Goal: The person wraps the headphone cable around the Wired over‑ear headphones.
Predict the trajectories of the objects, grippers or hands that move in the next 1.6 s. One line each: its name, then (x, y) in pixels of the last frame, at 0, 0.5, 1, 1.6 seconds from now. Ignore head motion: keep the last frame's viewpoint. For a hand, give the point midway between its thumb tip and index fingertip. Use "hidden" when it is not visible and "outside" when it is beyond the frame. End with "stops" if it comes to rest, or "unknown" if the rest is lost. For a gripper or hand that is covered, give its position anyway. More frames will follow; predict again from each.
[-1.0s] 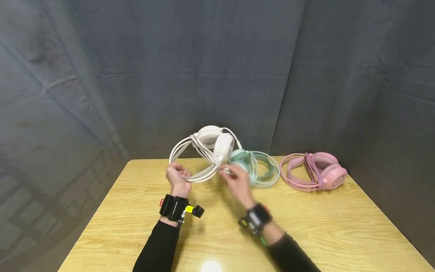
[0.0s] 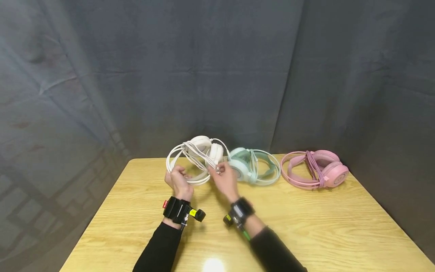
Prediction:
white over-ear headphones with cable: (196, 159) (195, 168) (195, 169) (197, 163)
left hand: (183, 170) (173, 178) (175, 168) (176, 165)
right hand: (214, 170) (207, 181) (198, 186) (196, 180)

